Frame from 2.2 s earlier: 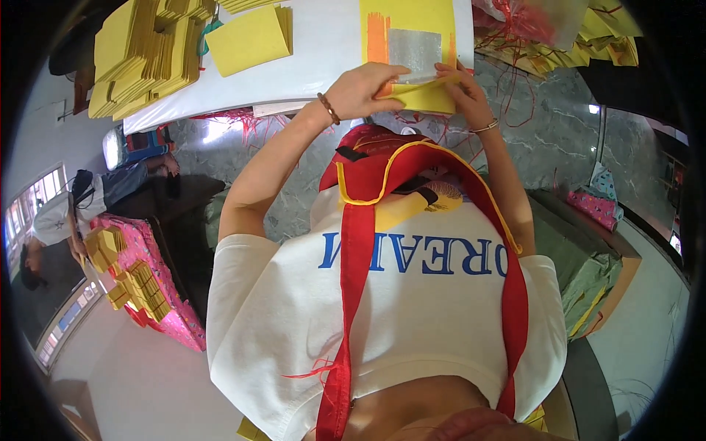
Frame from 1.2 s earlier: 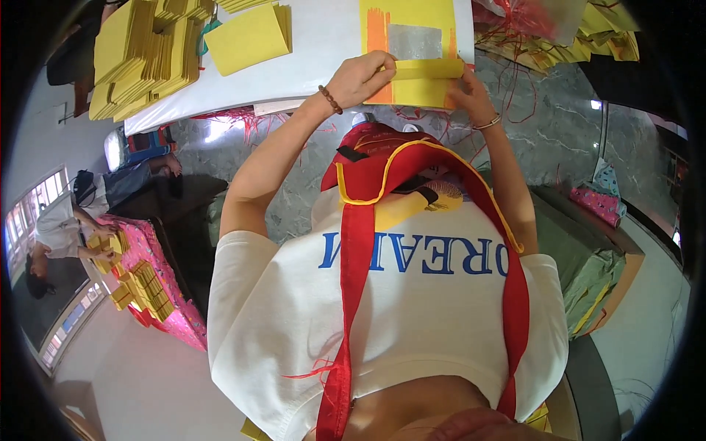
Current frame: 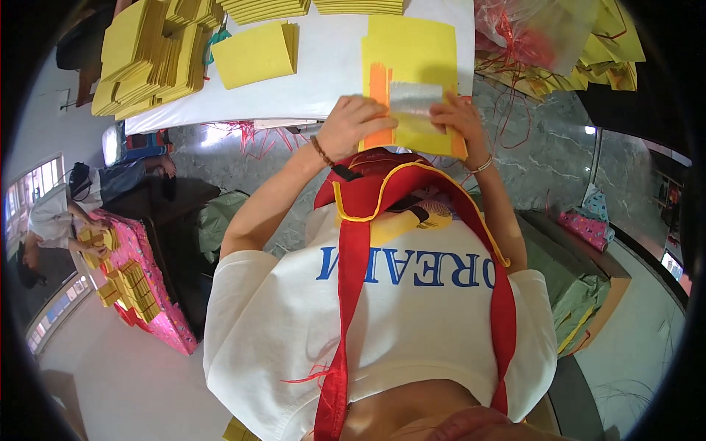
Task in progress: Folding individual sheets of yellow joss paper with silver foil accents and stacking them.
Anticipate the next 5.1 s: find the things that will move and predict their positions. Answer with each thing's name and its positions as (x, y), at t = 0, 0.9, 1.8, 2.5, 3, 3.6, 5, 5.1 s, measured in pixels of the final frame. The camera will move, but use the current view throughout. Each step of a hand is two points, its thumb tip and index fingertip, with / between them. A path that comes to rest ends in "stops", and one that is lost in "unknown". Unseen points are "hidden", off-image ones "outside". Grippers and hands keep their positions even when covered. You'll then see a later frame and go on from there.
yellow joss paper with silver foil: (413, 97) (415, 93) (422, 94) (430, 82) (435, 88) (422, 111) (408, 80) (407, 79)
left hand: (364, 131)/(394, 120) (383, 120)/(395, 103) (373, 79)/(365, 46) (374, 57)/(372, 38) (398, 117)/(422, 99) (373, 123)/(397, 113) (379, 85)/(360, 61) (379, 85)/(358, 60)
right hand: (440, 132)/(437, 115) (462, 123)/(472, 106) (459, 144)/(464, 121) (473, 114)/(473, 101) (466, 110)/(457, 99) (463, 131)/(480, 111) (441, 94)/(447, 81) (442, 93)/(447, 80)

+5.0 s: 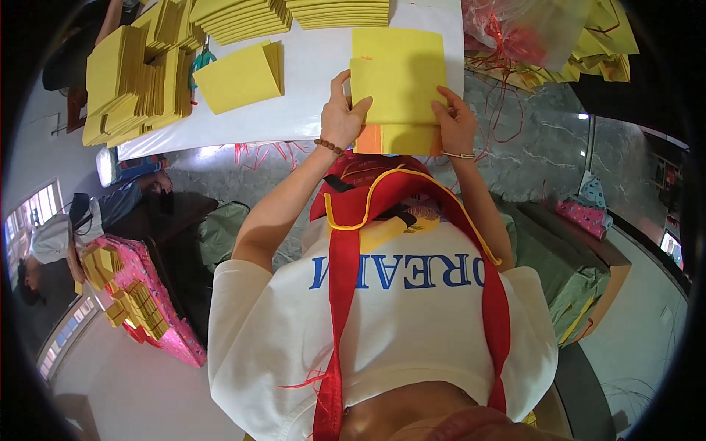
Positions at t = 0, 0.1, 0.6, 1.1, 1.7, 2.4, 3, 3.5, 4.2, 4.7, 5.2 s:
yellow joss paper with silver foil: (397, 93) (397, 92) (399, 92) (400, 92) (398, 91) (356, 90) (240, 81) (245, 76) stops
yellow joss paper with silver foil: hidden hidden hidden hidden hidden (389, 103) (389, 103) (389, 103) (389, 103) (403, 92) (403, 94)
stack of unfolded yellow joss paper: (397, 135) (397, 135) (397, 135) (397, 135) (397, 135) (397, 135) (397, 135) (397, 135) (397, 135) (402, 93) (403, 96)
left hand: (368, 101)/(348, 76) (368, 101)/(345, 75) (414, 111)/(414, 82) (410, 112)/(413, 84) (414, 127)/(415, 88) (369, 99)/(379, 68) (245, 92)/(254, 70) (251, 96)/(261, 70) (257, 104)/(267, 64) (365, 96)/(349, 69) (361, 95)/(352, 71)
right hand: (432, 105)/(437, 90) (433, 103)/(438, 89) (433, 104)/(438, 89) (405, 146)/(417, 113) (421, 95)/(428, 68) (461, 109)/(459, 89) (449, 116)/(452, 96) (452, 116)/(453, 99) (465, 117)/(458, 99) (452, 111)/(447, 97) (438, 118)/(442, 100)

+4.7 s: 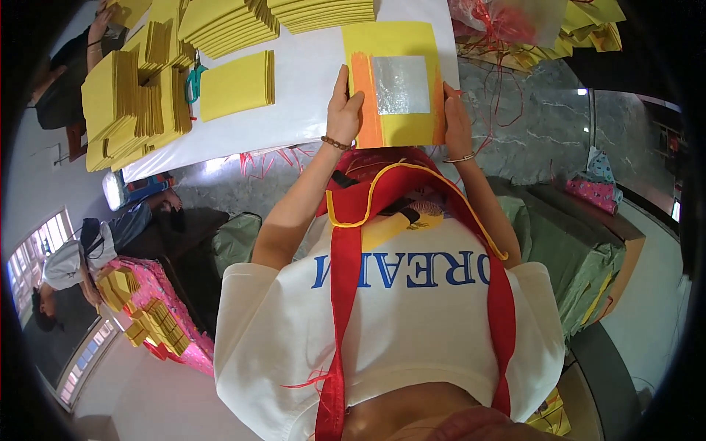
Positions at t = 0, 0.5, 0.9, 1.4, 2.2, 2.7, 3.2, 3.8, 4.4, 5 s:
stack of unfolded yellow joss paper: (397, 86) (398, 89) (416, 146) stops
left hand: (361, 93)/(342, 68) (357, 93)/(345, 70) (386, 139)/(392, 115) (386, 130)/(386, 125) (384, 121)/(383, 119) (380, 118)/(379, 119) (380, 115)/(380, 114) (379, 120)/(379, 120) (390, 149)/(410, 127) (388, 148)/(408, 128)
right hand: (449, 99)/(443, 85) (436, 107)/(438, 89) (426, 117)/(422, 104) (445, 100)/(427, 100) (449, 98)/(427, 103) (451, 96)/(429, 90) (429, 120)/(425, 103) (431, 120)/(425, 104) (434, 113)/(429, 90) (435, 113)/(427, 99)

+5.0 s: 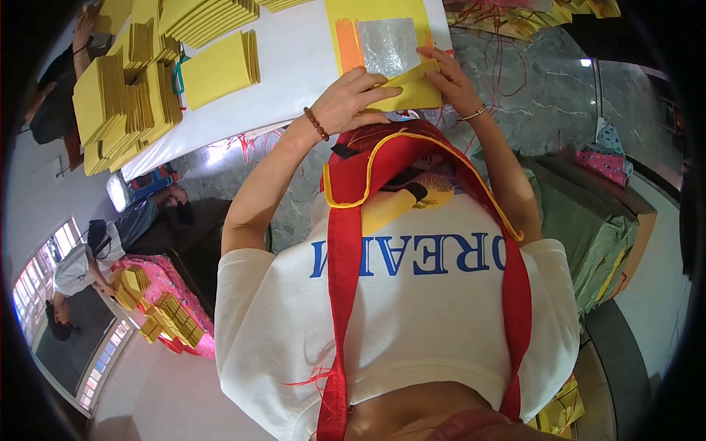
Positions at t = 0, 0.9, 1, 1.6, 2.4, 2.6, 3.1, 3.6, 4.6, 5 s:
left hand: (381, 115)/(399, 92) (383, 107)/(382, 79) (385, 113)/(382, 78) (345, 80)/(364, 66) (346, 63)/(344, 73) (346, 60)/(343, 70) (348, 57)/(340, 65) (404, 75)/(393, 42) (402, 91)/(403, 57) (405, 92)/(406, 56)
right hand: (428, 77)/(419, 63) (426, 81)/(421, 65) (426, 81)/(421, 66) (428, 79)/(422, 62) (421, 69)/(426, 51) (421, 71)/(425, 53) (418, 67)/(421, 50) (417, 67)/(422, 51) (411, 85)/(412, 57) (415, 58)/(417, 29)

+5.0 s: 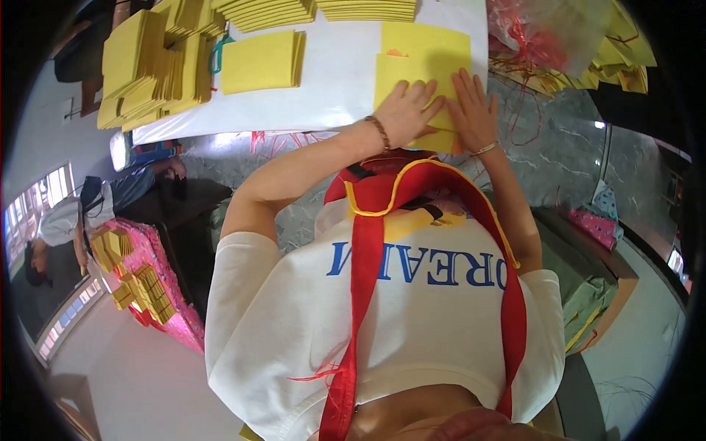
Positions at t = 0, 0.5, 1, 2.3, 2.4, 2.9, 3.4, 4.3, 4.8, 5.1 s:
yellow joss paper with silver foil: (421, 93) (370, 50) (259, 62) stops
left hand: (432, 131)/(442, 99) (363, 71)/(377, 44) (253, 76)/(271, 52) (391, 142)/(410, 117) (399, 149)/(416, 129) (402, 119)/(400, 114) (406, 130)/(421, 121) (406, 128)/(409, 120) (406, 127)/(418, 120) (401, 149)/(420, 126)
right hand: (449, 101)/(457, 74) (454, 127)/(463, 97) (451, 124)/(449, 101) (457, 118)/(455, 107) (456, 119)/(455, 108) (472, 115)/(455, 107) (456, 123)/(458, 102) (475, 113)/(457, 106) (458, 121)/(456, 108) (459, 121)/(457, 110)

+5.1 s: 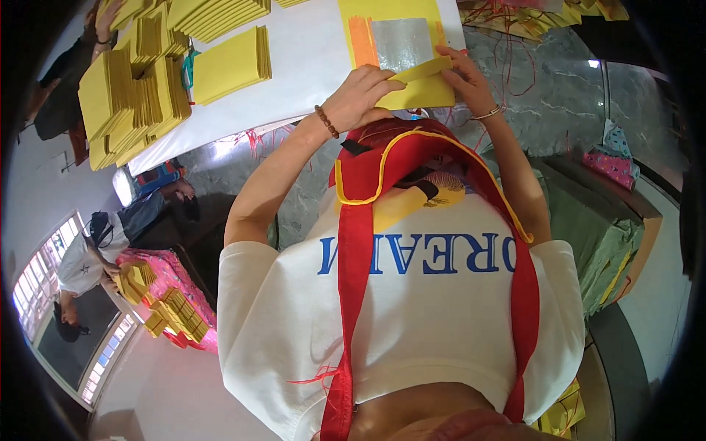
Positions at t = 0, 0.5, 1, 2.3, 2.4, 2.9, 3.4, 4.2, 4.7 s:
yellow joss paper with silver foil: (399, 44) (398, 39) (399, 48) (400, 46) (400, 46) (398, 46) (400, 51) (375, 32) (228, 67)
left hand: (389, 115)/(401, 86) (384, 86)/(390, 70) (370, 87)/(374, 51) (363, 48)/(352, 60) (363, 48)/(354, 56) (400, 51)/(390, 24) (412, 67)/(408, 35) (376, 43)/(391, 21) (226, 82)/(233, 56)
right hand: (443, 74)/(439, 64) (446, 75)/(440, 61) (440, 75)/(437, 53) (434, 58)/(444, 39) (433, 57)/(440, 38) (431, 54)/(438, 38) (417, 95)/(420, 65) (463, 73)/(459, 47) (442, 77)/(437, 65)

